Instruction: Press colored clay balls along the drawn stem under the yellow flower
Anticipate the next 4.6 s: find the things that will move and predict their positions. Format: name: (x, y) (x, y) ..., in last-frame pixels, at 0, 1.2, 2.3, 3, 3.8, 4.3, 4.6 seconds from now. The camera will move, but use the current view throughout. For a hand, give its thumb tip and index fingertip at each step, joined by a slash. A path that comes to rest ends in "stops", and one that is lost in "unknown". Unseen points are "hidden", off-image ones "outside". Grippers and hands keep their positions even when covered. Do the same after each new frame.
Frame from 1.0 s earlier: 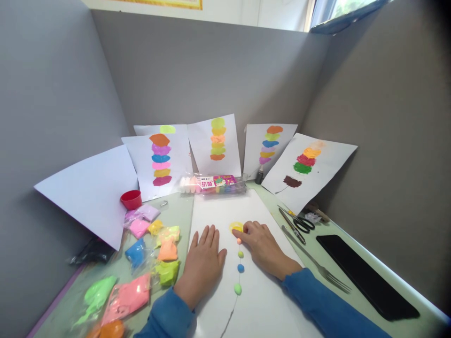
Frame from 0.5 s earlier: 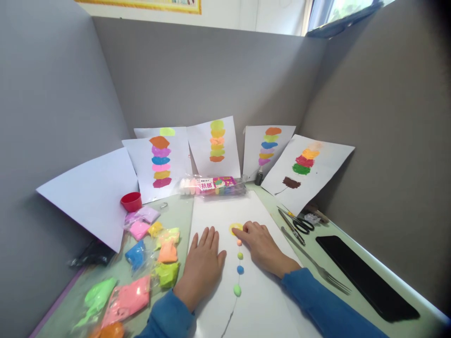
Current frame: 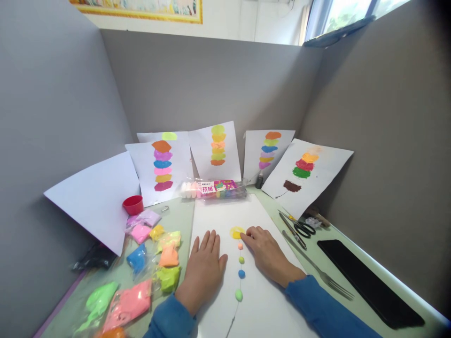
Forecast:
metal fork: (316, 268) (316, 268) (320, 228) (253, 205) (257, 210) (249, 209) (247, 209)
right hand: (257, 244)/(242, 240) (257, 244)/(238, 237) (316, 231)/(317, 239) (250, 202)/(247, 214) (254, 222)/(251, 224) (243, 223)/(240, 224) (242, 224)/(238, 225)

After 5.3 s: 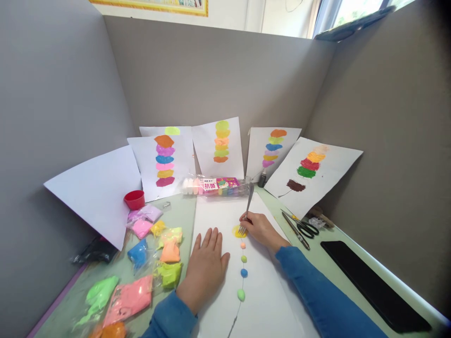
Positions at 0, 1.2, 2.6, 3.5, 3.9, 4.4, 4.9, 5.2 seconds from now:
metal fork: (248, 208) (253, 208) (247, 208) (272, 224) stops
right hand: (244, 222)/(240, 223) (244, 220)/(242, 221) (243, 220)/(240, 222) (270, 229)/(270, 230) (258, 236)/(244, 235) (253, 235)/(241, 235) (255, 233)/(241, 230) (253, 238)/(240, 236)

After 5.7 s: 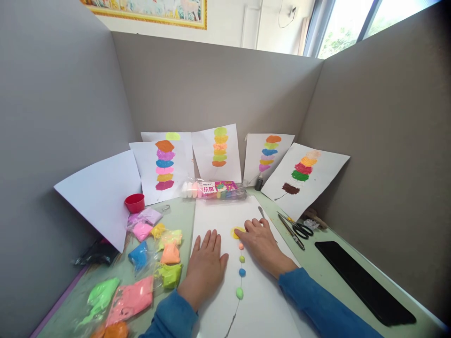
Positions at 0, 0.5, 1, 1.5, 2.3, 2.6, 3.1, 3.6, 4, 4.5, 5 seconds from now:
right hand: (243, 238)/(240, 236) (252, 233)/(241, 232) (240, 238)/(240, 237) (256, 241)/(242, 241) (256, 235)/(240, 230) (245, 237)/(239, 238) (260, 241)/(242, 236) (253, 240)/(240, 239) (252, 233)/(239, 231) (243, 236)/(239, 237) (251, 236)/(240, 237)

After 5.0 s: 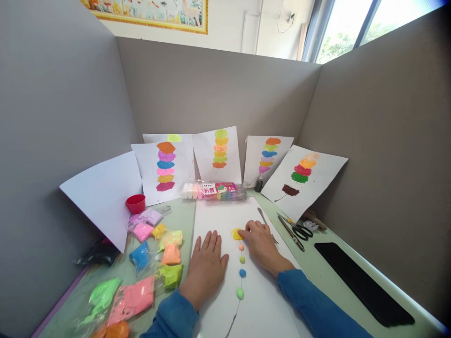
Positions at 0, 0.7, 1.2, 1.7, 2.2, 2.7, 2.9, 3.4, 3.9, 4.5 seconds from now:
right hand: (251, 237)/(240, 238) (248, 236)/(240, 238) (249, 236)/(237, 237) (263, 244)/(244, 237) (251, 243)/(245, 242) (259, 244)/(247, 242) (256, 245)/(242, 245) (251, 245)/(241, 245) (241, 243)/(241, 245) (245, 241)/(238, 242)

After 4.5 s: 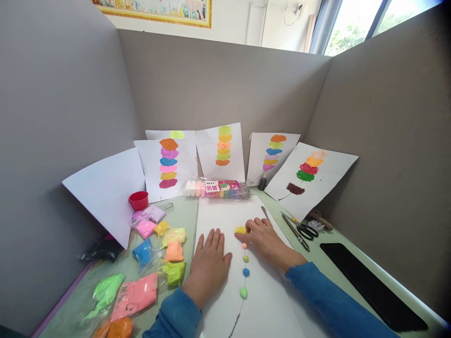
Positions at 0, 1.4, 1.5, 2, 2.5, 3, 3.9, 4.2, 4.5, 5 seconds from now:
right hand: (249, 240)/(242, 241) (245, 237)/(242, 238) (244, 239)/(243, 237) (269, 241)/(248, 233) (264, 245)/(248, 242) (254, 240)/(243, 238) (266, 249)/(248, 241) (259, 243)/(245, 238) (257, 240)/(244, 238) (247, 236)/(244, 233)

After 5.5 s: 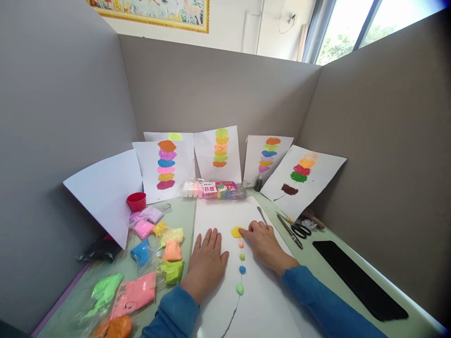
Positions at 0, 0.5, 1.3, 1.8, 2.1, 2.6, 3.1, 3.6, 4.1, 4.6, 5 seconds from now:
metal fork: (266, 225) (266, 225) (266, 225) (266, 225) (266, 225) (266, 225) (266, 225) (267, 225) (250, 201) (239, 209) (241, 209)
right hand: (257, 240)/(241, 237) (256, 246)/(240, 243) (248, 237)/(238, 237) (247, 237)/(240, 239) (261, 236)/(242, 230) (256, 241)/(242, 239) (256, 231)/(247, 227) (265, 226)/(267, 227) (248, 201)/(249, 207) (238, 217)/(240, 218) (240, 219)/(241, 219)

